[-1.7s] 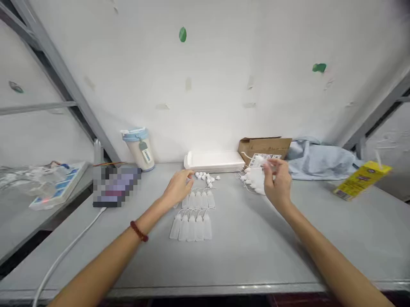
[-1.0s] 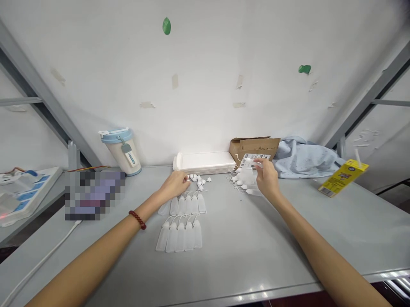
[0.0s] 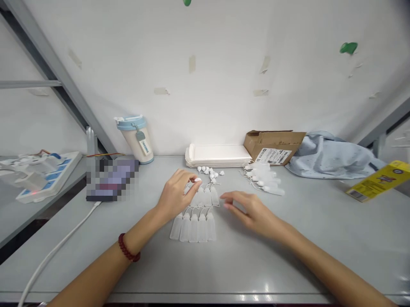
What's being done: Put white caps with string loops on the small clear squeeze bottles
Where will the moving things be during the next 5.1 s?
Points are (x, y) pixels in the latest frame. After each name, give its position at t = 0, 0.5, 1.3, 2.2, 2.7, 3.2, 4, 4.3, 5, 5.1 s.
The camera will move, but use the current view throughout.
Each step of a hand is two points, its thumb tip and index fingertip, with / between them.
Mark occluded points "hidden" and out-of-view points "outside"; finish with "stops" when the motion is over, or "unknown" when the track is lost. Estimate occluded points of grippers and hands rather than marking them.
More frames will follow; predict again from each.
small clear squeeze bottle: (215, 197) (215, 197) (229, 194) (229, 186) (227, 188) (223, 191) (221, 195) (225, 194) (222, 200) (221, 200)
small white cap: (198, 180) (200, 183) (201, 185) (212, 192) (210, 193) (198, 190) (206, 191) (198, 191) (194, 188) (194, 188)
left hand: (198, 183)/(198, 183) (201, 185)/(201, 185) (203, 185)/(203, 187) (213, 193)/(214, 194) (214, 191)/(214, 195) (203, 186)/(201, 191) (207, 188)/(203, 198) (209, 190)/(210, 191) (208, 186)/(207, 195) (209, 187)/(207, 195)
right hand: (229, 204)/(220, 200) (218, 208)/(211, 193) (227, 194)/(224, 193) (231, 187)/(238, 192) (230, 188)/(237, 195) (225, 194)/(221, 189) (222, 197)/(218, 197) (229, 197)/(221, 194) (226, 202)/(219, 202) (225, 203)/(219, 204)

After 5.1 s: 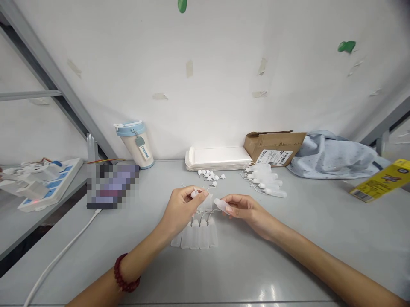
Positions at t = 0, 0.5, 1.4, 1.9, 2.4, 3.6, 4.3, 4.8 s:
small clear squeeze bottle: (222, 205) (222, 206) (222, 202) (218, 210) (219, 219) (223, 215) (227, 214) (229, 211)
small white cap: (195, 194) (202, 201) (204, 205) (208, 211) (211, 221) (214, 215) (218, 214) (217, 209)
left hand: (209, 192)/(208, 200) (215, 202)/(219, 203) (222, 207)/(217, 215) (227, 217)/(199, 216) (230, 230)/(219, 245) (223, 217)/(216, 232) (225, 214)/(220, 223) (222, 212)/(220, 213)
right hand: (226, 209)/(220, 209) (227, 208)/(218, 208) (231, 207)/(220, 198) (231, 212)/(214, 206) (235, 219)/(213, 219) (235, 214)/(216, 211) (235, 215)/(220, 210) (235, 212)/(223, 205)

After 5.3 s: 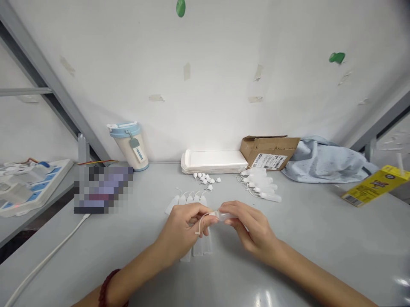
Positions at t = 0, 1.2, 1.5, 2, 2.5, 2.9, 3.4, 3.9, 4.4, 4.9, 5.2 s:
left hand: (216, 216)/(214, 223) (216, 216)/(214, 222) (214, 211)/(205, 230) (218, 219)/(217, 216) (218, 213)/(212, 231) (219, 220)/(218, 211) (216, 209)/(212, 230) (218, 214)/(217, 218) (215, 213)/(211, 230) (216, 217)/(219, 216) (216, 210)/(215, 228)

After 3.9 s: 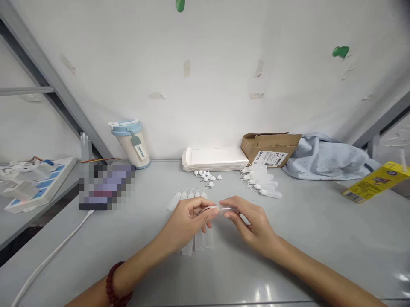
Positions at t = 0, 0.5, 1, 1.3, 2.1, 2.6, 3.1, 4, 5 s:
small clear squeeze bottle: (225, 209) (224, 210) (225, 209) (225, 210) (227, 211) (226, 213) (241, 185) (254, 192) hidden
small white cap: (215, 209) (215, 210) (214, 209) (214, 211) (216, 213) (217, 214) (231, 184) (244, 190) hidden
left hand: (218, 210)/(218, 214) (216, 209)/(212, 225) (217, 213)/(220, 212) (217, 206)/(215, 224) (217, 215)/(213, 234) (216, 219)/(217, 225) (204, 206)/(210, 204) (214, 184)/(217, 189) (211, 196)/(214, 192)
right hand: (229, 212)/(221, 205) (228, 213)/(220, 207) (226, 210)/(218, 208) (224, 213)/(219, 206) (226, 211)/(220, 216) (226, 208)/(222, 219) (241, 185)/(238, 184) (248, 193)/(251, 191) (238, 194)/(239, 197)

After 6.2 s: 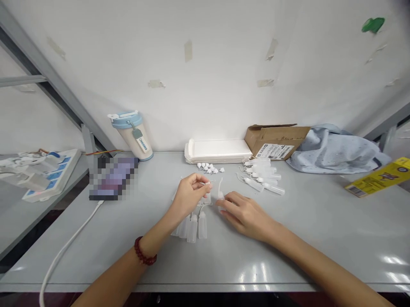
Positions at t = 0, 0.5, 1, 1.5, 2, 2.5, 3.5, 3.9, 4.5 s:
small clear squeeze bottle: (221, 203) (223, 205) (226, 209) (229, 198) stops
small white cap: (208, 184) (216, 191) (220, 197) (220, 193) (221, 198) stops
left hand: (213, 184)/(208, 184) (219, 195)/(220, 189) (221, 197)/(223, 193) (220, 192)/(221, 192) (221, 196)/(222, 197) (222, 196)/(225, 196) (226, 200)/(227, 189) (225, 195)/(223, 203) (226, 198)/(226, 199)
right hand: (224, 210)/(217, 206) (231, 217)/(220, 213) (228, 219)/(222, 214) (233, 201)/(228, 203) (231, 203)/(230, 201) (228, 199)/(232, 200) (229, 199)/(233, 200) (229, 198)/(233, 201) (232, 192)/(236, 199)

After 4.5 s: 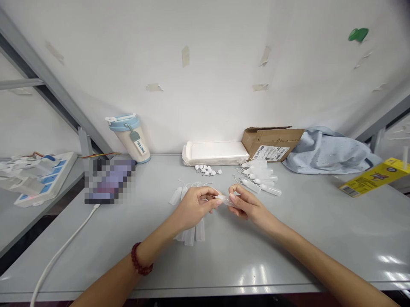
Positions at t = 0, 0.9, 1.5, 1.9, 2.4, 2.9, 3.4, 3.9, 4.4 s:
small clear squeeze bottle: (229, 200) (229, 195) (229, 194) (228, 196) (230, 194) (229, 198) (230, 195) (252, 174) (253, 177)
small white cap: (220, 199) (218, 195) (218, 194) (217, 197) (219, 196) (220, 200) (222, 195) (242, 175) (242, 177)
left hand: (224, 200)/(224, 201) (221, 194)/(218, 206) (219, 191)/(221, 208) (220, 197)/(218, 214) (223, 197)/(224, 213) (222, 199)/(216, 216) (219, 202)/(221, 201) (210, 175)/(213, 176) (221, 172)/(217, 173)
right hand: (229, 194)/(233, 200) (234, 197)/(229, 194) (235, 196)/(229, 191) (233, 197)/(229, 197) (235, 192)/(230, 192) (234, 196)/(229, 204) (235, 188)/(235, 199) (252, 173)/(248, 172) (251, 176)/(248, 175)

